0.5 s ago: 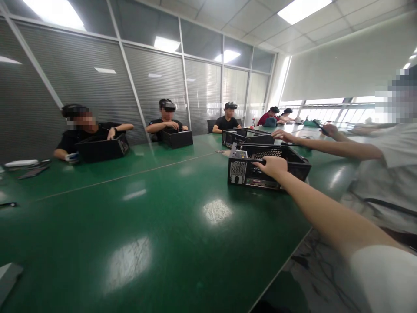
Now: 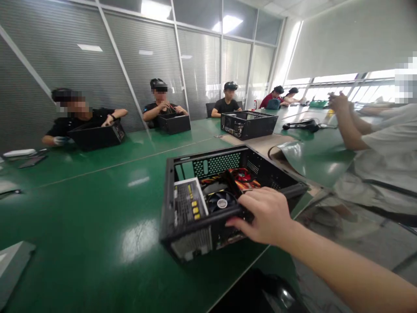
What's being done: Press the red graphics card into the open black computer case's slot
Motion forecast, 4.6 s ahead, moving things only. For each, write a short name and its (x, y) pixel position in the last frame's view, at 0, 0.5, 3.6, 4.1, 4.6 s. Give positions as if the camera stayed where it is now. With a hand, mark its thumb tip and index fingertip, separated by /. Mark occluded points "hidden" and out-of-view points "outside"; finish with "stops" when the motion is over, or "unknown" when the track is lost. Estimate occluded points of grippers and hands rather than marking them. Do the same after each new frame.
open black computer case with round fan: (225, 202) (153, 307) (125, 238) (91, 156) (91, 156)
red graphics card: (244, 179) (211, 239) (59, 132) stops
right hand: (227, 222)/(245, 213) (188, 244)/(190, 228) (163, 270)/(171, 225) (103, 229)/(110, 199) (226, 203)/(224, 195)

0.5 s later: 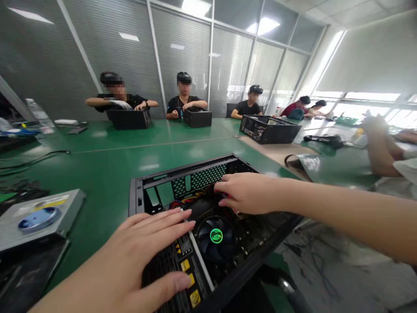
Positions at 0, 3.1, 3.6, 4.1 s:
open black computer case with round fan: (208, 230) (168, 195) (137, 129) (137, 129)
red graphics card: (240, 207) (152, 101) stops
right hand: (221, 207)/(220, 198) (187, 230)/(201, 195) (141, 189)/(147, 167) (243, 192)/(241, 185)

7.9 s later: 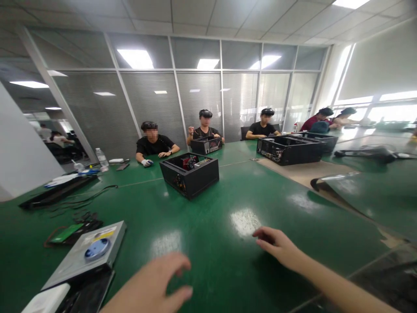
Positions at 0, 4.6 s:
open black computer case with round fan: (190, 174) (184, 212)
right hand: (259, 242)/(256, 240) (191, 252)/(193, 212)

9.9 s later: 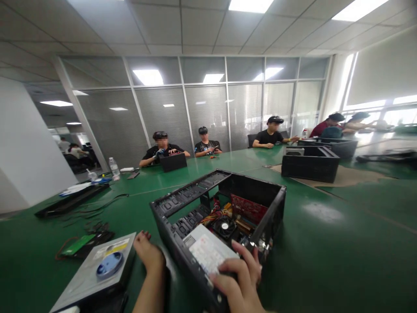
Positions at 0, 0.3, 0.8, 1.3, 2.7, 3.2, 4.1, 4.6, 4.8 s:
open black computer case with silver power supply: (220, 230) (194, 187) (243, 158) stops
left hand: (142, 235)/(147, 233) (160, 228)/(159, 226) (168, 226)/(169, 227) (180, 224)/(183, 229) (187, 225)/(187, 232) stops
right hand: outside/(208, 285) (195, 204)/(199, 186) (207, 222)/(208, 219) (238, 224)/(239, 224) (236, 227)/(236, 226) stops

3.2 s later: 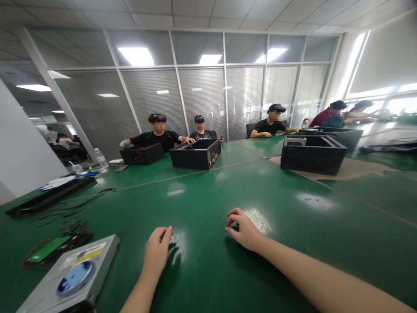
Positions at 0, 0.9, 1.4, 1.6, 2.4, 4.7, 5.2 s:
red graphics card: (241, 215) (241, 215) (241, 215) (241, 215) (241, 215) (208, 220) (207, 222)
left hand: (170, 228)/(172, 235) (171, 228)/(172, 235) (172, 228)/(173, 235) (172, 228)/(173, 235) (163, 227)/(164, 227) unknown
right hand: (229, 229)/(228, 228) (229, 229)/(228, 229) (229, 228)/(229, 228) (229, 229)/(228, 229) (210, 220)/(209, 197) (215, 218)/(197, 200) (220, 225)/(201, 204)

